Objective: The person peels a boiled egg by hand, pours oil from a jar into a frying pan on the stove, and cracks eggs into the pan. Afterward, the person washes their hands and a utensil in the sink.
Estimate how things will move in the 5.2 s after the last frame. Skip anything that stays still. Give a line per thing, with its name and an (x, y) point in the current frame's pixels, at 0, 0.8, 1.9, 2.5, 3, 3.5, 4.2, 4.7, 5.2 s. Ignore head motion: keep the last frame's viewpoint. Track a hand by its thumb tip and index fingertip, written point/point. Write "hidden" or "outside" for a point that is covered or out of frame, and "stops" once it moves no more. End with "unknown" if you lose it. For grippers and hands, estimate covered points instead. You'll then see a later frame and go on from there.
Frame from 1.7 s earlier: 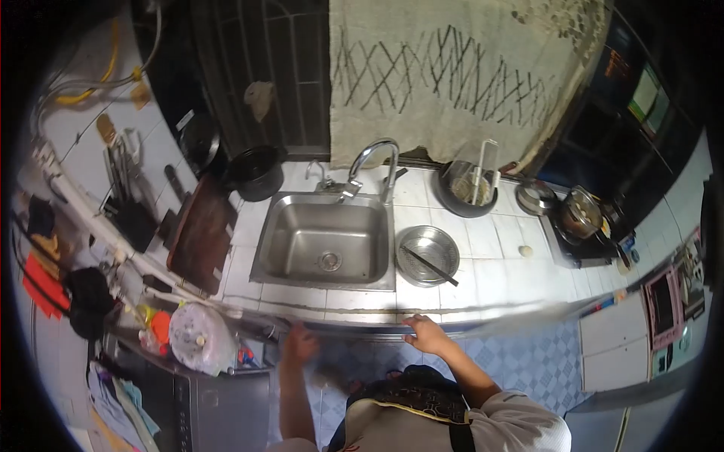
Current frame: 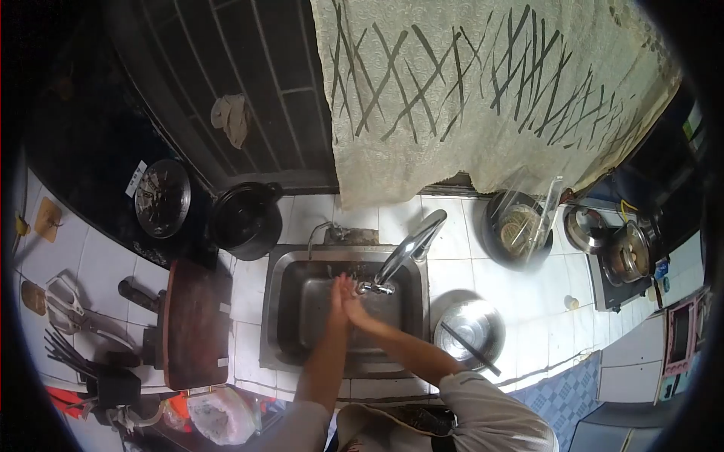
left hand: (339, 279)/(349, 272) (347, 282)/(360, 276) (344, 284)/(356, 282) (357, 290)/(359, 292) (354, 309)/(352, 314) (339, 348)/(331, 347) (316, 409)/(314, 404) (458, 429)/(465, 423) (579, 426)/(590, 409)
right hand: (365, 295)/(355, 278) (366, 279)/(358, 264) (345, 280)/(344, 281) (441, 240)/(447, 222) (444, 241)/(444, 245) (366, 344)/(370, 343) (336, 386)/(331, 375) (483, 426)/(488, 414) (584, 433)/(604, 424)

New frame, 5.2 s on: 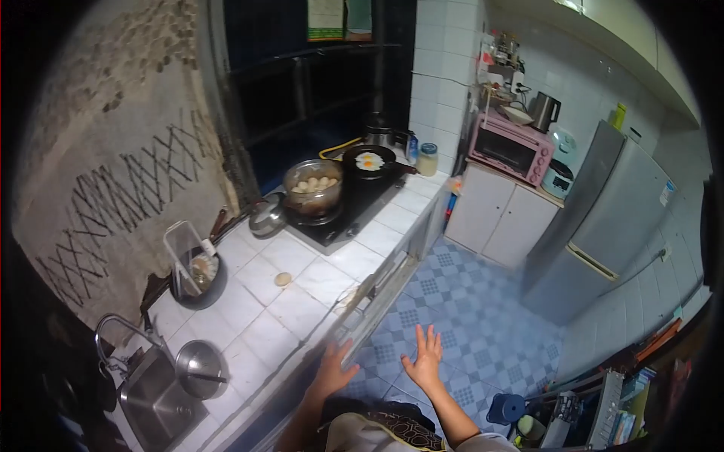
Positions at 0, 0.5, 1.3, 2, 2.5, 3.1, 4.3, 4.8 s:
dark chopsticks: (206, 377) (206, 377) (206, 377) (206, 377) (207, 379) (176, 401) (150, 389) (149, 383)
left hand: (356, 366)/(349, 342) (401, 285)/(400, 279) (402, 278)/(392, 264) (314, 410)/(300, 399) (207, 415)/(203, 406) (146, 392)/(147, 391) (142, 387)/(143, 385) (143, 381)/(147, 381)
right hand: (402, 359)/(418, 329) (455, 305)/(467, 286) (425, 276)/(421, 267) (295, 373)/(285, 373) (205, 381)/(204, 372) (146, 345)/(150, 344) (144, 387)/(147, 390) (143, 382)/(146, 387)

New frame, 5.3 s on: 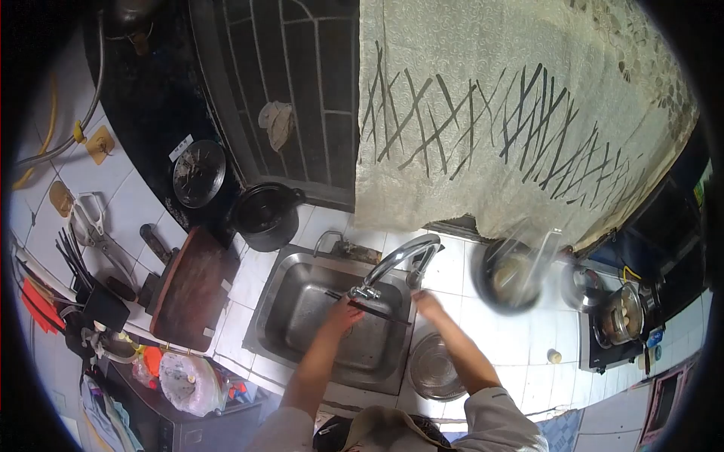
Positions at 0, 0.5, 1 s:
dark chopsticks: (366, 308) (329, 321) (399, 371)
faucet lever handle: (437, 250) (437, 254) (464, 285)
left hand: (360, 310)/(359, 306) (314, 311)/(321, 311) (357, 363)/(366, 363)
right hand: (408, 297)/(411, 294) (442, 266)/(438, 254) (415, 387)/(406, 372)

